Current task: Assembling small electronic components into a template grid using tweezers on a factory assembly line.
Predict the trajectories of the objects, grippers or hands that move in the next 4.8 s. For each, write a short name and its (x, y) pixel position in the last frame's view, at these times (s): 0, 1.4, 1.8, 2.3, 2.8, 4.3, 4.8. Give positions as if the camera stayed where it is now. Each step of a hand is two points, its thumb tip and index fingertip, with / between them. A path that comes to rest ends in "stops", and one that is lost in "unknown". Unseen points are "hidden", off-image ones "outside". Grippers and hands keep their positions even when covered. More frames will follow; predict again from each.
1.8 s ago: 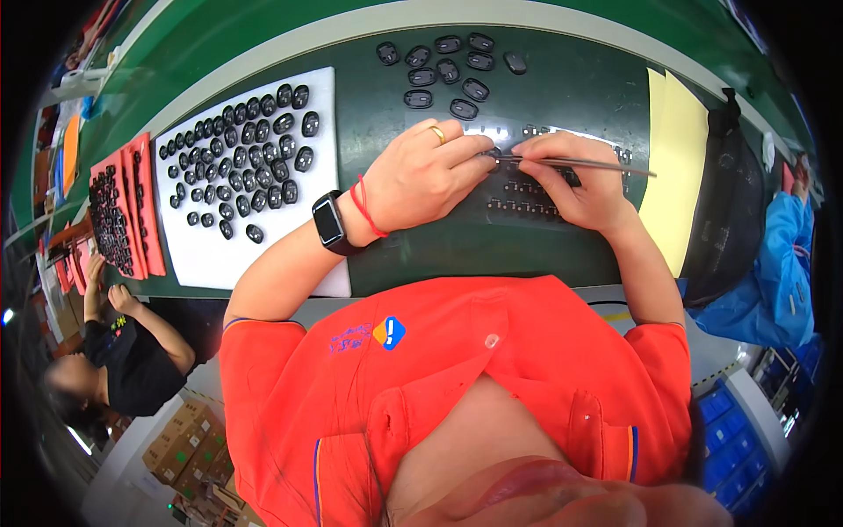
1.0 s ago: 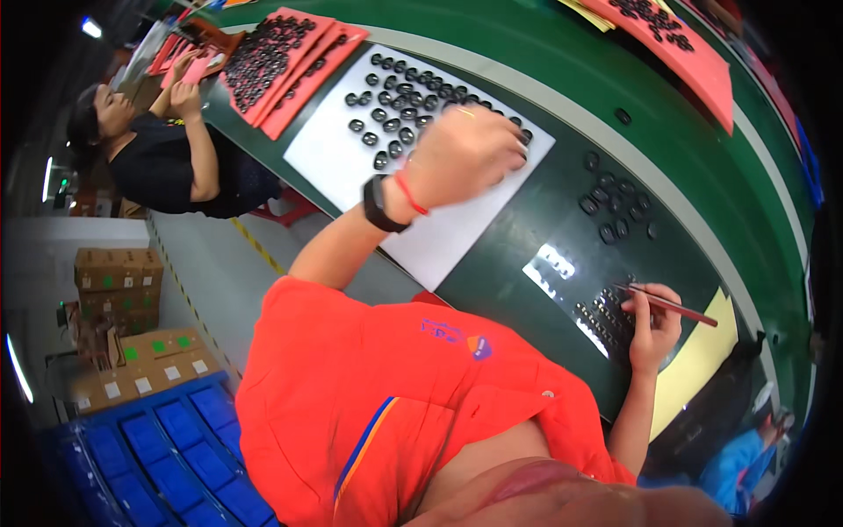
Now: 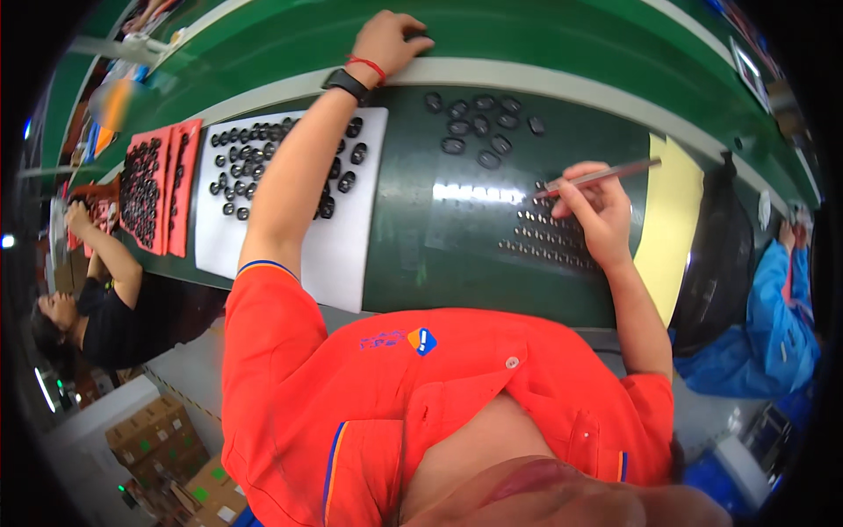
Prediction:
metal tweezers: (595, 177) (588, 178) (588, 176) (583, 176) (578, 174) (578, 180) (614, 177)
black oval plastic shell: (414, 33) (496, 211) (503, 205) (509, 205) (510, 205) (513, 202) (508, 210)
left hand: (428, 39)/(418, 24) (504, 233)/(515, 202) (494, 226)/(509, 199) (498, 226)/(515, 198) (498, 225)/(513, 198) (498, 225)/(501, 213) (509, 231)/(507, 220)
right hand: (567, 187)/(568, 173) (568, 188)/(566, 176) (565, 188)/(564, 176) (563, 183)/(559, 174) (548, 185)/(546, 174) (546, 199)/(545, 189) (595, 181)/(592, 165)

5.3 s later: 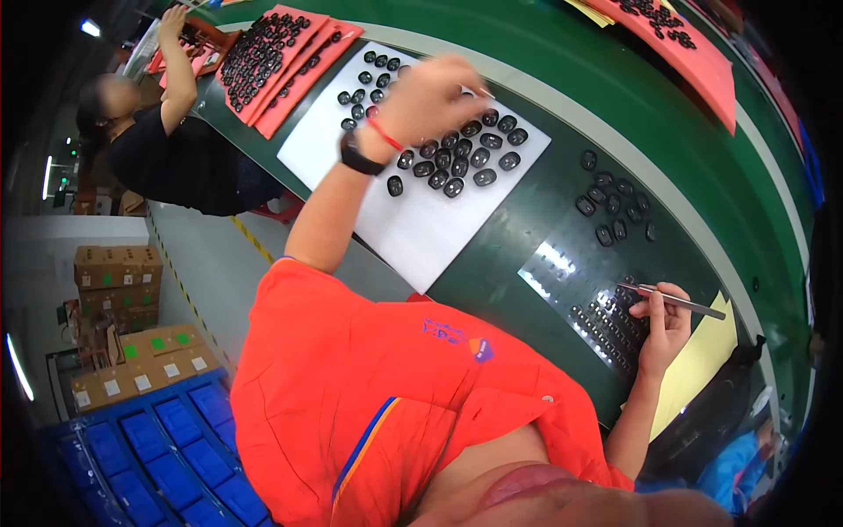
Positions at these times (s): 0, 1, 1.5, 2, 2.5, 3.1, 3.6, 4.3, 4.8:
metal tweezers: (674, 300) (672, 298) (658, 296) (653, 295) (664, 294) (667, 294) (660, 277) stops
black oval plastic shell: (605, 235) (605, 235) (605, 235) (605, 235) (605, 235) (587, 256) (588, 269) stops
left hand: (484, 103)/(480, 95) (542, 320)/(587, 309) (544, 316)/(583, 302) (541, 312)/(581, 300) (553, 308)/(582, 297) (582, 266)/(603, 251) (569, 278)/(596, 264) stops
right hand: (658, 293)/(661, 282) (647, 296)/(655, 285) (624, 297)/(631, 288) (625, 296)/(632, 285) (648, 293)/(650, 284) (653, 292)/(656, 281) (644, 273)/(644, 261) (628, 267)/(631, 258) (628, 270)/(631, 260)

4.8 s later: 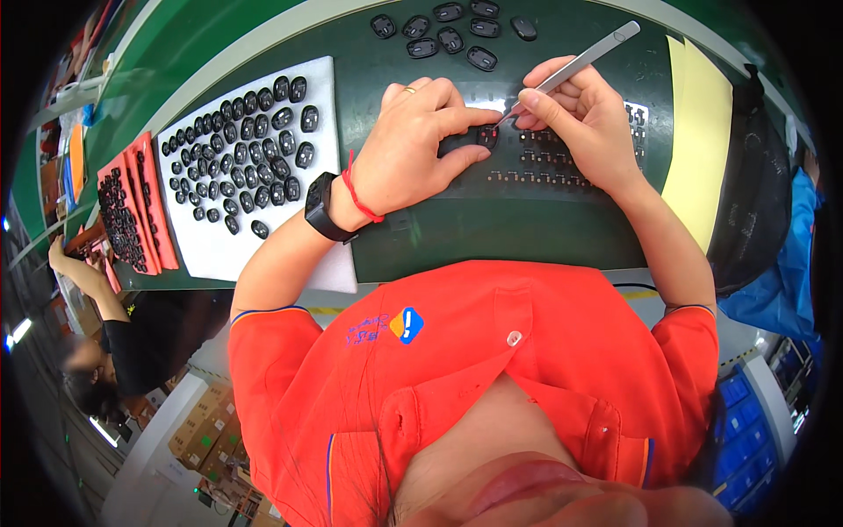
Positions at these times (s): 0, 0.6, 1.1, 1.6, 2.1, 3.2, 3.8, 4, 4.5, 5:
metal tweezers: (569, 71) (568, 73) (571, 79) (580, 99) (574, 178) (585, 122) (584, 91) (582, 92) (580, 93) (569, 96)
black oval plastic shell: (487, 136) (487, 137) (488, 138) (487, 136) (484, 137) (487, 138) (465, 125) (277, 104) hidden hidden
left hand: (477, 154)/(496, 124) (479, 155)/(495, 124) (480, 156)/(497, 125) (478, 155)/(492, 123) (475, 153)/(485, 126) (475, 156)/(489, 129) (462, 139)/(464, 107) (293, 112)/(270, 91) (192, 186)/(172, 186) outside
right hand: (532, 96)/(530, 81) (530, 99)/(528, 83) (531, 104)/(529, 88) (532, 121)/(531, 101) (522, 154)/(524, 140) (537, 138)/(531, 124) (552, 108)/(552, 90) (548, 108)/(546, 90) (541, 117)/(541, 99) (536, 122)/(537, 104)

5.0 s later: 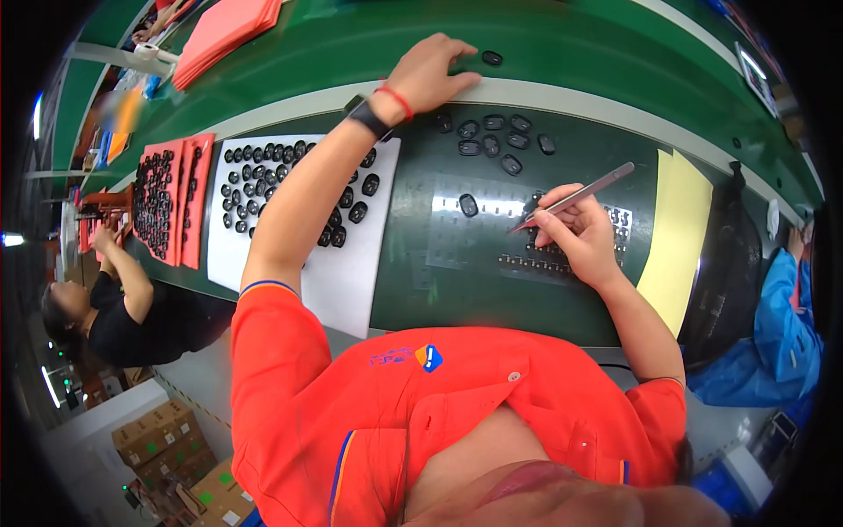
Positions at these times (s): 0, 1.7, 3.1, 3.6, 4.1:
black oval plastic shell: (491, 58) (500, 225) (505, 229) stops
left hand: (478, 78)/(472, 55) (491, 238)/(505, 215) (489, 244)/(513, 225) stops
right hand: (543, 218)/(547, 203) (539, 229)/(539, 219) (544, 206)/(543, 195) stops

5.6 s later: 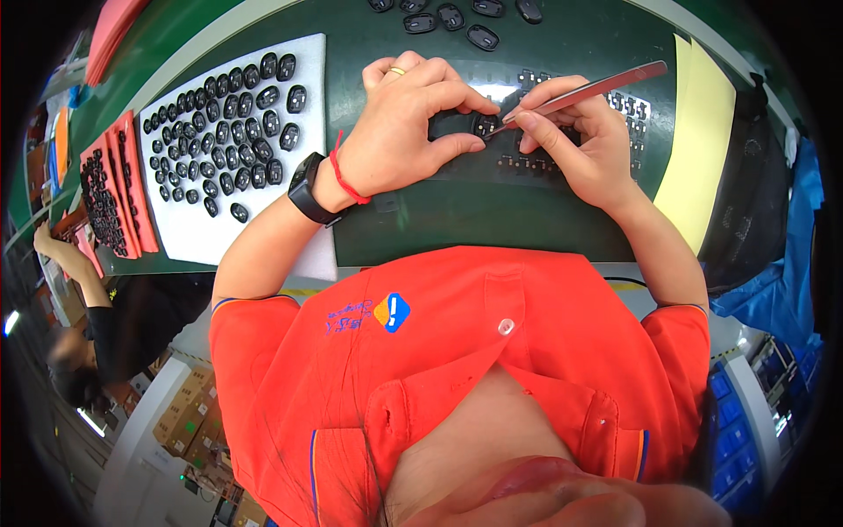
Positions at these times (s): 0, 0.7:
left hand: (470, 142)/(486, 115) (186, 180)/(166, 172)
right hand: (530, 120)/(529, 105) (545, 101)/(541, 84)

